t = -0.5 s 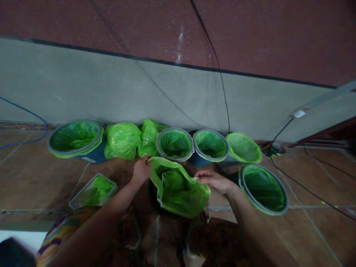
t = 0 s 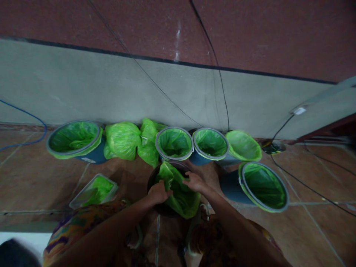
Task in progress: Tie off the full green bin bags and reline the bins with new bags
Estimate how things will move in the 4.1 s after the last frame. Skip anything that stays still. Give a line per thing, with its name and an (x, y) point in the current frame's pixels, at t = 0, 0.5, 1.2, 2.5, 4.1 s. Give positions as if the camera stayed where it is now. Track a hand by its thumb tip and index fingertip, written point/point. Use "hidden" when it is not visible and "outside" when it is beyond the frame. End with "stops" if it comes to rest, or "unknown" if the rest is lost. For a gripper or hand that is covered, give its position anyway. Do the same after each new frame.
filled green drawstring bin bag: (179, 191) (175, 189) (172, 184) (174, 187) (173, 181)
left hand: (172, 191)/(164, 186) (160, 186)/(164, 181) (149, 173)/(149, 173) (148, 171)/(146, 174) (154, 175)/(148, 166)
right hand: (183, 182)/(183, 176) (189, 183)/(181, 181) (198, 175)/(198, 176) (196, 181)/(195, 177) (190, 171)/(193, 161)

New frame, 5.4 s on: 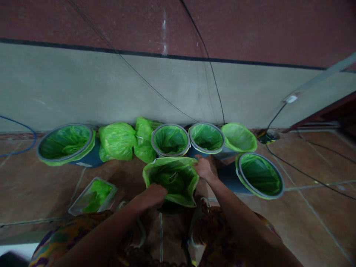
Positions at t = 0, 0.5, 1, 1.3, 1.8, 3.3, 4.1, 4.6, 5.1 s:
filled green drawstring bin bag: (171, 180) (171, 187) (173, 187) (173, 189) (171, 187) (173, 187) (170, 184) (174, 191) (172, 187)
left hand: (160, 200)/(163, 201) (178, 214)/(179, 201) unknown
right hand: (196, 163)/(196, 157) (192, 167)/(196, 162) (199, 166)/(198, 162) (194, 169)/(195, 163) (190, 167)/(191, 162) (196, 194)/(195, 195) (196, 174)/(199, 176) (196, 187)/(204, 196) (198, 185)/(199, 191)

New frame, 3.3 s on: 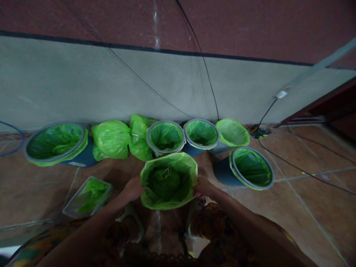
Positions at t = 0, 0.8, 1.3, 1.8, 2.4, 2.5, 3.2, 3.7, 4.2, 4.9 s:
filled green drawstring bin bag: (169, 182) (166, 180) (169, 186) (168, 182) (164, 187) (162, 188) (163, 188) (163, 187) (164, 188) (164, 184)
right hand: (192, 188)/(191, 189) (191, 169)/(194, 171) (192, 182)/(199, 189) (193, 179)/(193, 184) (163, 167)/(166, 173) (158, 170)/(160, 177) (163, 161)/(163, 169) (167, 168)/(167, 166) (172, 167)/(169, 166) (179, 165)/(180, 169)

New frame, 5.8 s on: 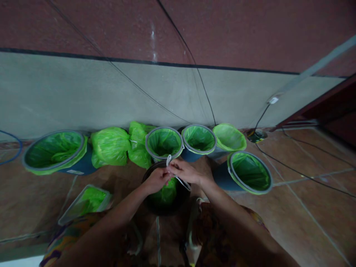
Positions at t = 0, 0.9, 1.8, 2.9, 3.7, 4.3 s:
filled green drawstring bin bag: (164, 193) (164, 192) (166, 190) (162, 193) (156, 193) (105, 170)
left hand: (173, 175)/(172, 180) (168, 173)/(174, 171) (155, 176)/(157, 177) (165, 168)/(165, 177) (163, 173)/(164, 178) (30, 152)/(40, 154)
right hand: (167, 169)/(168, 173) (170, 172)/(167, 174) (186, 176)/(183, 174) (165, 184)/(162, 167) (166, 190)/(161, 164) (114, 158)/(112, 157)

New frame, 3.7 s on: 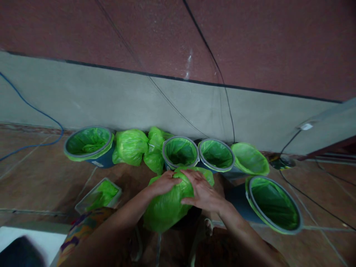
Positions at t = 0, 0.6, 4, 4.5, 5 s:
filled green drawstring bin bag: (171, 200) (131, 167) (117, 175) stops
empty green bin bag: hidden hidden hidden (193, 177) (198, 201)
left hand: (181, 181)/(180, 187) (85, 141)/(90, 144) unknown
right hand: (182, 199)/(180, 172) (137, 158)/(136, 156) unknown

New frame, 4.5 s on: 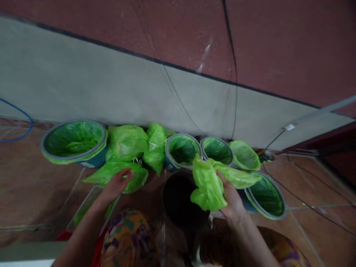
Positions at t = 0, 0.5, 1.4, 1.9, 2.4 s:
empty green bin bag: (216, 182) (233, 210) (292, 253) outside outside
left hand: (145, 174)/(143, 167) (201, 207)/(198, 193) (196, 242)/(190, 210) (206, 215)/(202, 205) (220, 218)/(224, 221)
right hand: (214, 171)/(206, 172) (254, 216)/(240, 197) outside outside outside

